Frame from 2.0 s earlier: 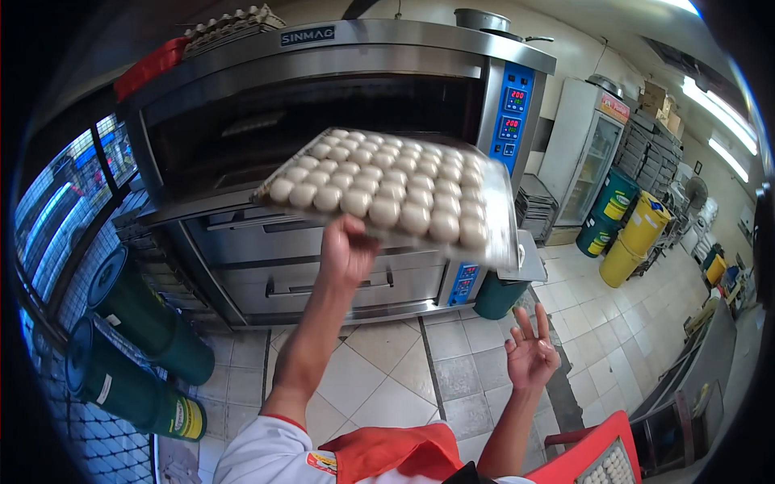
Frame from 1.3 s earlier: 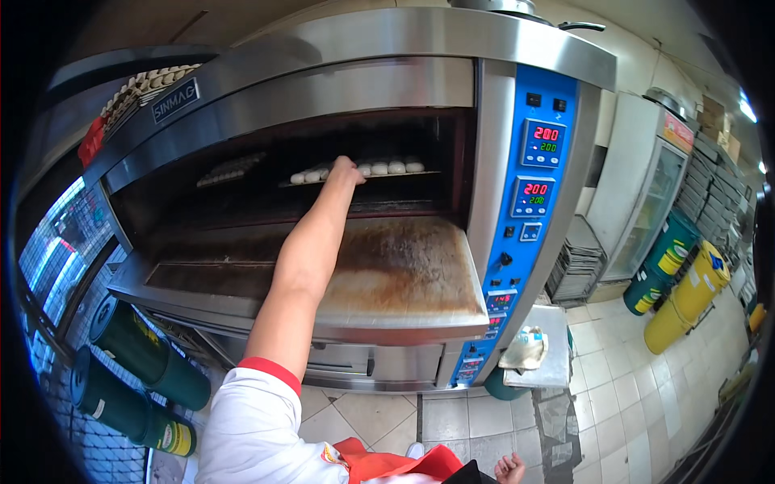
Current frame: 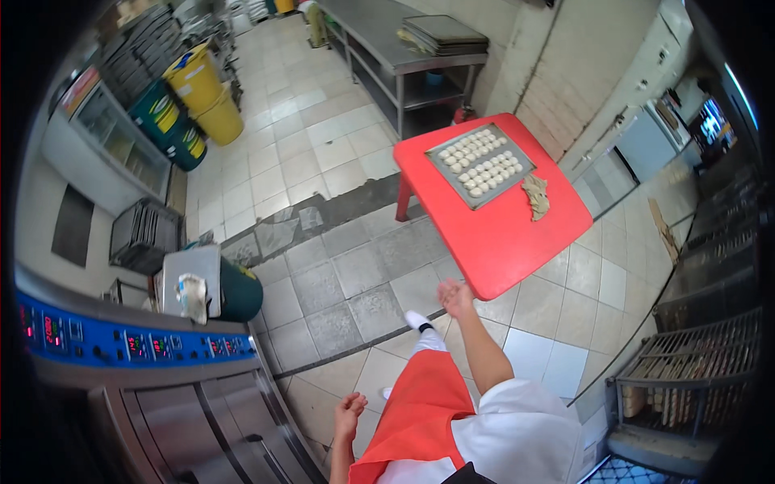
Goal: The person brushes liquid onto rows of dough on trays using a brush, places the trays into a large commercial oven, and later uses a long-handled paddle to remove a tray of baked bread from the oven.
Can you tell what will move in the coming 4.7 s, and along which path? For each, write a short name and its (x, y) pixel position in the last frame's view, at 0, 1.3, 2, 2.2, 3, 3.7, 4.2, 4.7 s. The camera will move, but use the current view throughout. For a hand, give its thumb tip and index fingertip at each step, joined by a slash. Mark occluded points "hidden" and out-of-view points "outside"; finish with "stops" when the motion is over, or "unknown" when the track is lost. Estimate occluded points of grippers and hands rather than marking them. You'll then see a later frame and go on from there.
metal tray with two groups of dough rolls: (480, 165) (409, 207) outside hidden hidden hidden hidden hidden
left hand: (357, 396)/(355, 391) (348, 234)/(350, 251) unknown
right hand: (453, 280)/(445, 277) (470, 216)/(466, 211) outside unknown

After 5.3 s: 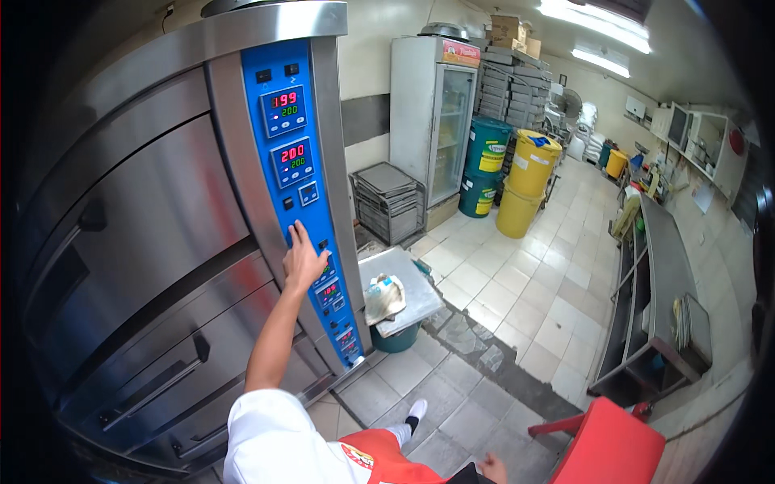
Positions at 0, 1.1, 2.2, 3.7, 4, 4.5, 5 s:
blue cloth: (539, 140) (539, 140) (539, 140) (539, 140) (539, 140) (539, 140) (566, 178)
left hand: (321, 252)/(294, 222) (357, 228)/(328, 193) (364, 223)/(331, 186) (503, 271)/(490, 255) (520, 251)/(509, 249) (550, 156)/(548, 155) (585, 193)/(584, 194)
right hand: (478, 463)/(484, 455) (524, 335)/(523, 327) (539, 321)/(535, 316) (577, 338)/(577, 339) (572, 323)/(571, 326) (609, 249)/(611, 253) (582, 253)/(579, 257)

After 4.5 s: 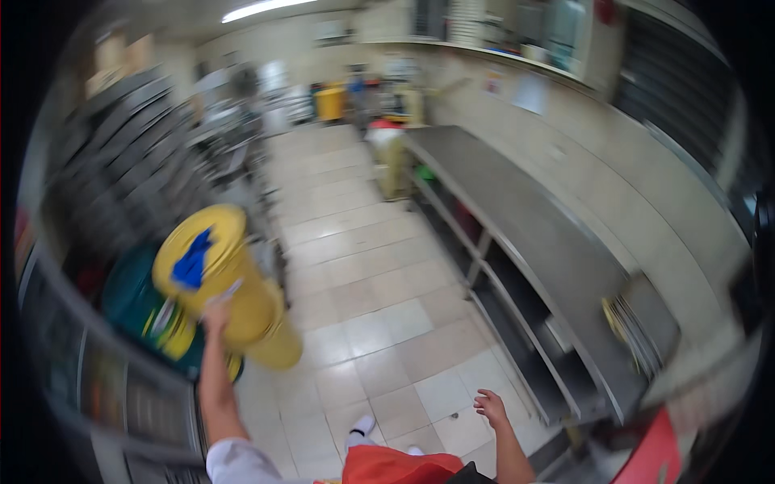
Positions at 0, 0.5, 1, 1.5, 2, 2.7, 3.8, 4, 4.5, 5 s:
blue cloth: (193, 260) (299, 378) outside outside (460, 423) (480, 429) outside (479, 467) (320, 295) hidden
left hand: (225, 303)/(220, 300) (341, 309)/(339, 307) (485, 476)/(493, 465) outside (475, 410)/(475, 427) (492, 420)/(498, 418) (518, 468)/(511, 476) (498, 445)/(493, 453) (314, 288)/(291, 267) (375, 358)/(377, 345)
right hand: (480, 398)/(482, 391) (447, 456)/(446, 458) (513, 472)/(505, 465) outside (460, 423)/(473, 419) (471, 409)/(470, 411) outside (507, 460)/(481, 460) (436, 422)/(446, 416) (453, 447)/(456, 449)

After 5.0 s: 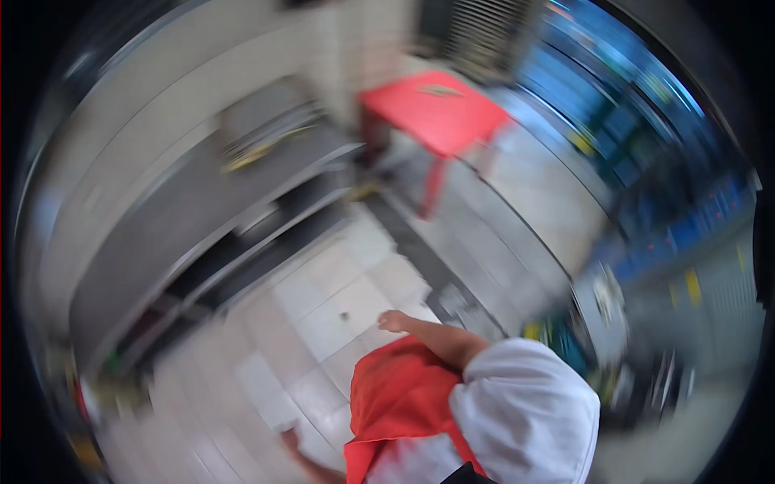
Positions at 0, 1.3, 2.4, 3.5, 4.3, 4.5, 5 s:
worn oven mitt with blue patch: (607, 294) (613, 319) (603, 168) (601, 196) (605, 191) (606, 174) (562, 135)
second worn oven mitt with blue patch: hidden (627, 308) (507, 106) hidden hidden hidden hidden
flat empty metal tray: (601, 315) (601, 315) hidden (589, 338) (614, 214) (617, 194) (563, 134)
left hand: (294, 425)/(280, 423) (562, 244)/(555, 240) (514, 108)/(501, 104) (608, 194)/(603, 204) (611, 193)/(610, 197) (609, 173)/(608, 177) (565, 126)/(565, 127)
right hand: (379, 331)/(381, 325) (614, 324)/(615, 327) (608, 169)/(597, 164) (571, 308)/(565, 309) (619, 196)/(619, 201) (622, 188)/(623, 190) (684, 202)/(681, 201)

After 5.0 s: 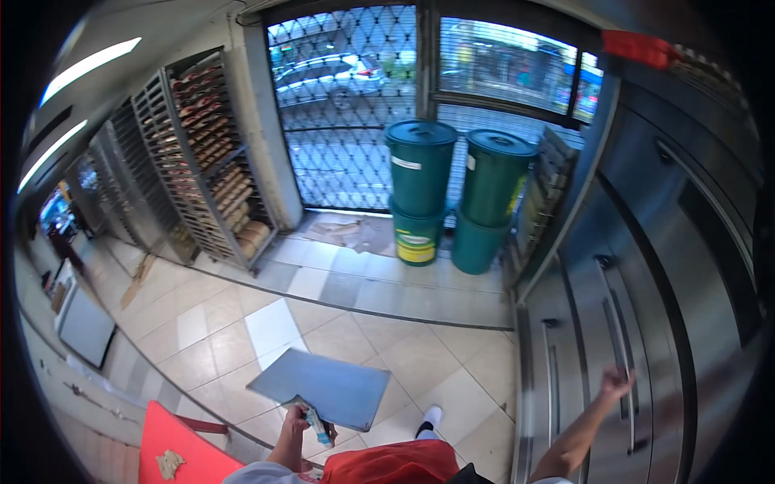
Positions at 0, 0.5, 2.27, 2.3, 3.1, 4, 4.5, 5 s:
middle steel oven door: (624, 339) (571, 367) (560, 377) stops
worn oven mitt with blue patch: (314, 422) (324, 365) (371, 287) (370, 288) (381, 292) (422, 243) (474, 290) (496, 304)
flat empty metal tray: (321, 387) (313, 326) (398, 286) (397, 288) (424, 303) (456, 274) (504, 319) (512, 342)
long-handled black oven paddle: hidden hidden (564, 461) (544, 461) (472, 410) (573, 380) (522, 429) (483, 445)
molded pan of baked bread rolls: hidden hidden hidden hidden hidden hidden (621, 349) (580, 344)
left hand: (305, 407)/(307, 405) (304, 349)/(310, 347) (377, 276)/(382, 276) (376, 272)/(380, 272) (390, 281)/(396, 282) (421, 241)/(426, 242) (485, 282)/(487, 282) (504, 300)/(504, 300)
right hand: (633, 374)/(627, 375) (554, 393)/(556, 389) (391, 432)/(401, 447) (376, 423)/(383, 436) (354, 400)/(373, 415) (520, 370)/(532, 385) (383, 444)/(395, 460) (417, 464)/(421, 474)

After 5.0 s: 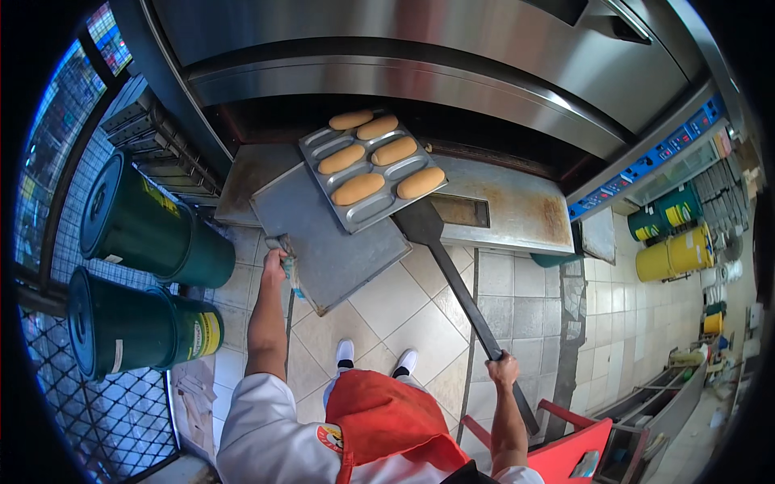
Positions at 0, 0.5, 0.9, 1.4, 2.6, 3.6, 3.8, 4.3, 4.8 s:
worn oven mitt with blue patch: (287, 264) (286, 261) (298, 265) (297, 269) (315, 274) (239, 240) (245, 267) (298, 277) (258, 265)
flat empty metal tray: (329, 240) (325, 242) (328, 228) (335, 216) (326, 215) (321, 201) (323, 208) stops
long-handled black oven paddle: (460, 290) (480, 300) (485, 311) (525, 273) (451, 190) (479, 209) stops
molded pan of baked bread rolls: (373, 167) (367, 196) (360, 201) (363, 220) (362, 221) (361, 231) (337, 221) stops
left hand: (284, 252)/(283, 252) (284, 251)/(284, 252) (286, 246)/(293, 241) (289, 253)/(296, 249) (305, 261)/(306, 259) (228, 224)/(220, 217) (230, 256)/(229, 251) (289, 269)/(287, 263) (252, 265)/(249, 262)
right hand: (492, 364)/(499, 356) (537, 381)/(543, 374) (552, 391)/(558, 386) (576, 385)/(581, 376) (498, 272)/(505, 265) (436, 260)/(435, 259) (474, 302)/(477, 301) (371, 143)/(368, 140) (414, 185)/(408, 177)

